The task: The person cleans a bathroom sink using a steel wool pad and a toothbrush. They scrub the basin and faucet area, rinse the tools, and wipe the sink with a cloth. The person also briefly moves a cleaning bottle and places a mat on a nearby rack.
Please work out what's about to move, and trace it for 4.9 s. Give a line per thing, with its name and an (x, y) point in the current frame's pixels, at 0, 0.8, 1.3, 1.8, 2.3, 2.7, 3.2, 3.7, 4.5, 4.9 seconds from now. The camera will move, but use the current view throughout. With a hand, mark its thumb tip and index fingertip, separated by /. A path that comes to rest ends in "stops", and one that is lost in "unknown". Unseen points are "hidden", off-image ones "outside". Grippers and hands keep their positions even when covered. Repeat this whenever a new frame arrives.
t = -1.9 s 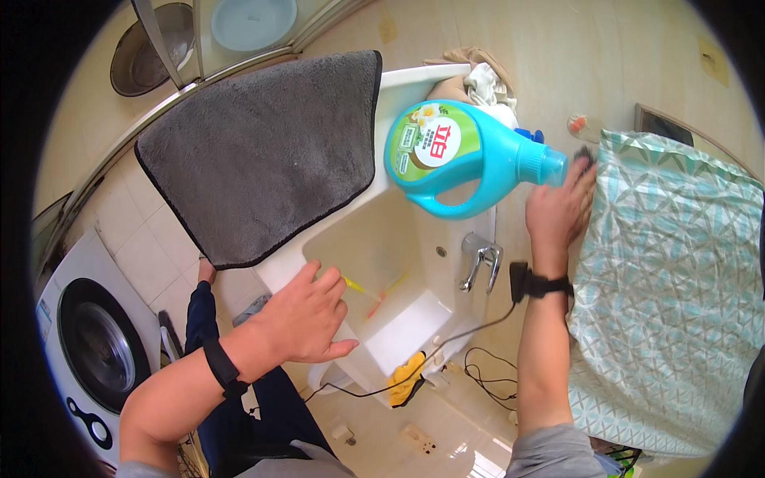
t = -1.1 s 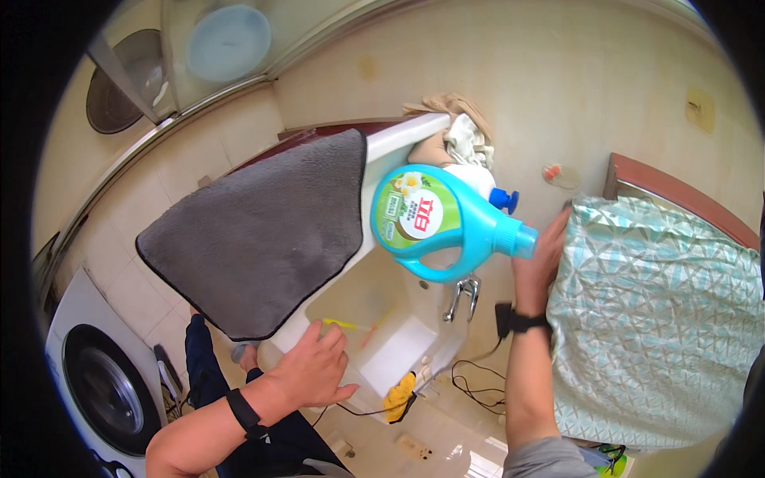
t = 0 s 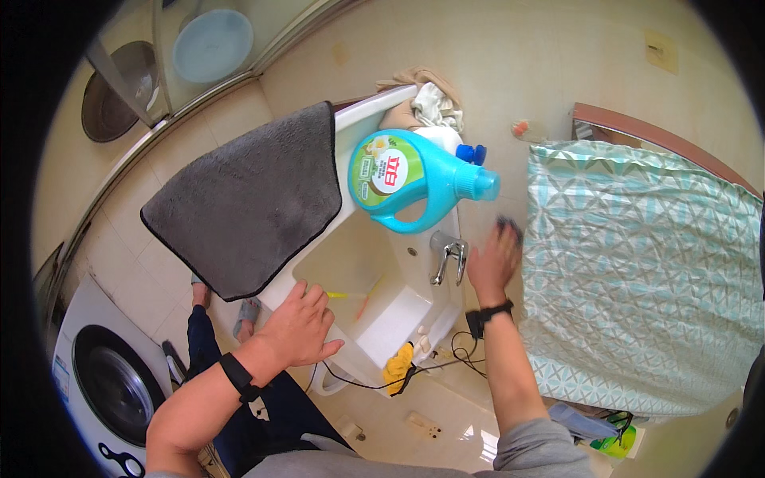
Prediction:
steel wool pad: (508, 229) (468, 172) (466, 206) (482, 240) (457, 226) (434, 186) (449, 215) (446, 217) (358, 279) (348, 275)
left hand: (340, 343)/(315, 317) (336, 331)/(307, 312) (336, 329)/(307, 313) (334, 327)/(306, 311) (330, 322)/(306, 307) (329, 323)/(306, 307) (328, 322)/(307, 303) (325, 321)/(305, 301) (327, 322)/(314, 298) (314, 311)/(306, 295)
right hand: (475, 248)/(500, 222) (453, 189)/(459, 160) (452, 222)/(456, 195) (463, 241)/(470, 222) (443, 229)/(442, 225) (418, 193)/(415, 181) (392, 208)/(421, 182) (394, 199)/(418, 184) (343, 271)/(341, 262) (320, 265)/(325, 258)

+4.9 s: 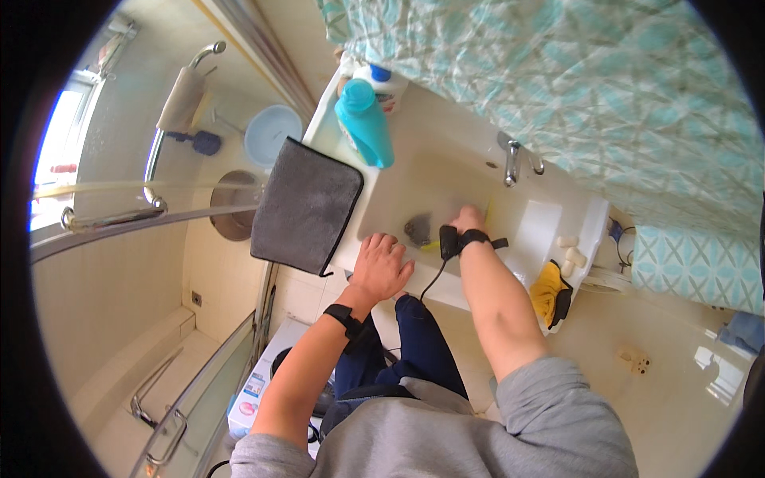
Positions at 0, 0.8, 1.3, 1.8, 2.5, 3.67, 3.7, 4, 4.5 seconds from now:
right hand: (445, 221)/(450, 212) (458, 203)/(448, 200) (515, 126)/(512, 120) (456, 197)/(450, 195) (513, 222)/(507, 223) (494, 202)/(488, 198) (493, 200)/(488, 195) (580, 190)/(572, 190) (548, 192)/(559, 177)

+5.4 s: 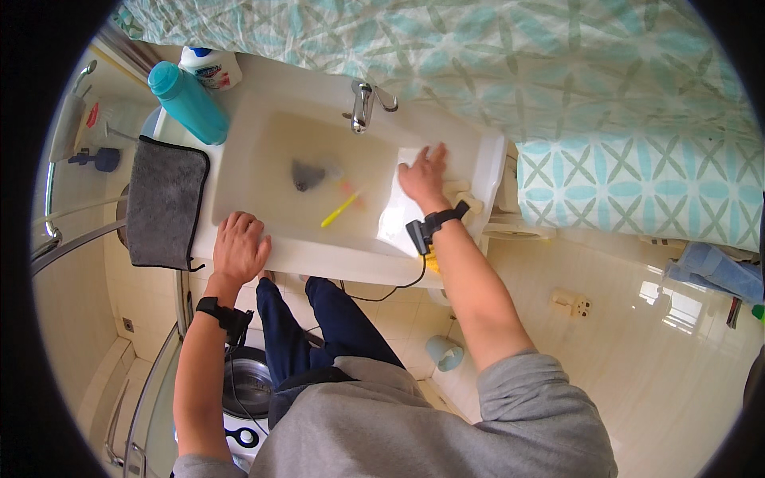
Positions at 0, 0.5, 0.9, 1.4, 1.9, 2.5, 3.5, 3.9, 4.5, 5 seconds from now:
steel wool pad: (307, 176) (307, 176) (308, 184) (342, 183) (331, 189) stops
grey towel with black trim: (167, 203) (167, 203) (167, 203) (167, 203) (167, 203) (188, 196) (138, 392) (105, 401) (89, 391) (104, 438)
left hand: (267, 239)/(259, 231) (270, 238)/(261, 229) (274, 239)/(264, 229) (278, 235)/(268, 234) (271, 229)/(266, 222) (159, 214)/(152, 207) (130, 406)/(123, 394) (125, 413)/(117, 413) (106, 401)/(102, 392) unknown
right hand: (401, 167)/(426, 149) (338, 197)/(330, 168) (319, 195)/(313, 172) (345, 190)/(351, 182) (360, 192)/(358, 181) (343, 202)/(343, 170) (121, 350)/(105, 335) (95, 402)/(96, 400) unknown

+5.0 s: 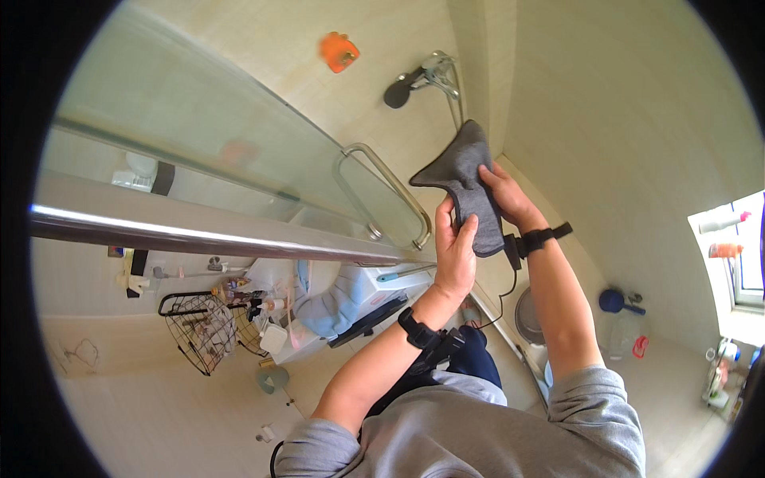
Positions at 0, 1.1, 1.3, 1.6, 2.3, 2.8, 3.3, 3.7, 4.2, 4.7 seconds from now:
grey towel with black trim: (466, 185) (393, 181) (384, 174) (390, 175) (399, 179) (399, 179) (399, 179) (399, 179) hidden hidden
left hand: (471, 216)/(460, 194) (418, 324)/(418, 316) (424, 325)/(424, 317) (426, 330)/(426, 321) (458, 350)/(466, 340) (459, 421)/(468, 414) (453, 454)/(466, 448) (455, 459)/(467, 453) (474, 457)/(483, 453) (487, 456)/(487, 451)
right hand: (481, 166)/(471, 164) (414, 201)/(416, 192) (399, 196)/(403, 184) (410, 207)/(413, 187) (508, 359)/(520, 350) outside outside outside outside outside

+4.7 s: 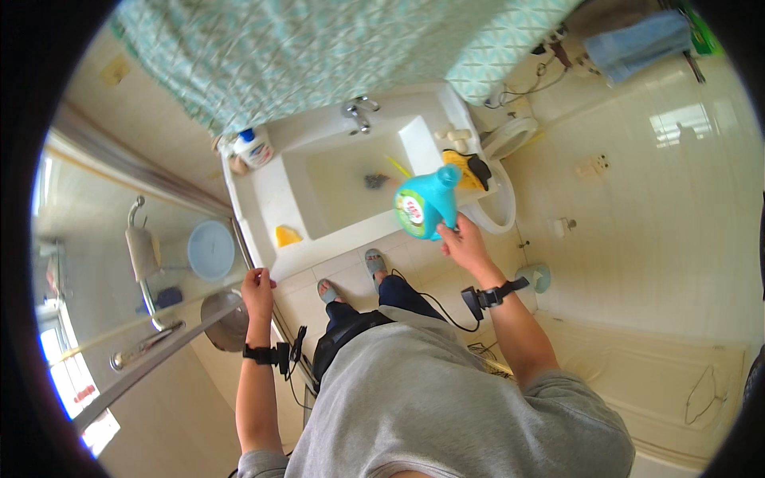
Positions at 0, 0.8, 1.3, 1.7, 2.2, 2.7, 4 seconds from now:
turquoise detergent bottle: (427, 204) (508, 145) (539, 159) (564, 157) (551, 119) (529, 103) (538, 97)
left hand: (265, 269)/(266, 273) (298, 270)/(285, 269) (303, 246)/(288, 246) (308, 238)/(291, 239) (356, 274)/(336, 279) (378, 310)/(357, 319) (344, 239)/(333, 236)
right hand: (439, 226)/(443, 224) (508, 164)/(510, 167) (535, 171)/(535, 177) (561, 168)/(560, 172) (549, 127)/(550, 130) (528, 111)/(529, 114) (432, 167)/(428, 162)

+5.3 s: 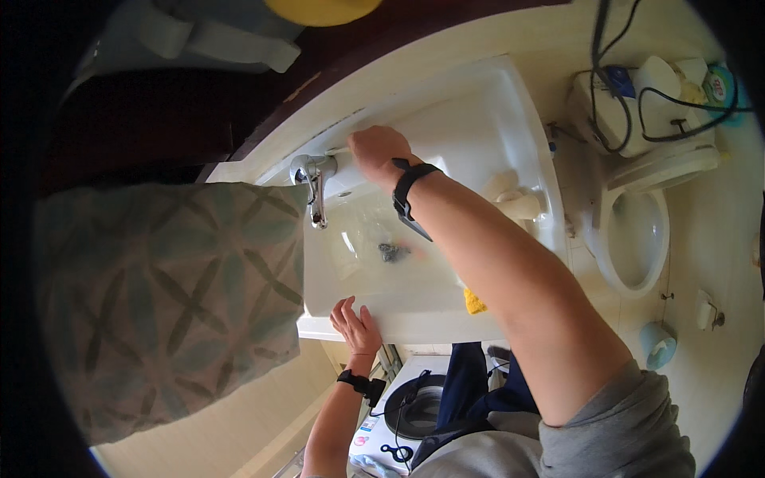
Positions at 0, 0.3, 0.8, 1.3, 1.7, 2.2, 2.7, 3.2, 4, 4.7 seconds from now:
yellow toothbrush: hidden hidden hidden (342, 151) (344, 151) (346, 151) (349, 151) hidden hidden (365, 164)
left hand: (363, 310)/(352, 298) (363, 311)/(352, 301) (365, 311)/(355, 301) (364, 312)/(354, 302) (365, 308)/(354, 298) (366, 307)/(354, 297) (366, 311)/(354, 301) (366, 309)/(354, 299) (367, 307)/(355, 298) (377, 301)/(359, 292)
right hand: (370, 144)/(368, 145) (355, 147)/(361, 151) (364, 150)/(371, 155) (358, 153)/(361, 154) (359, 145)/(364, 148) (366, 146)/(372, 146) (366, 149)/(374, 153) (361, 147)/(360, 145) (362, 141)/(369, 144) (377, 174)/(380, 182)

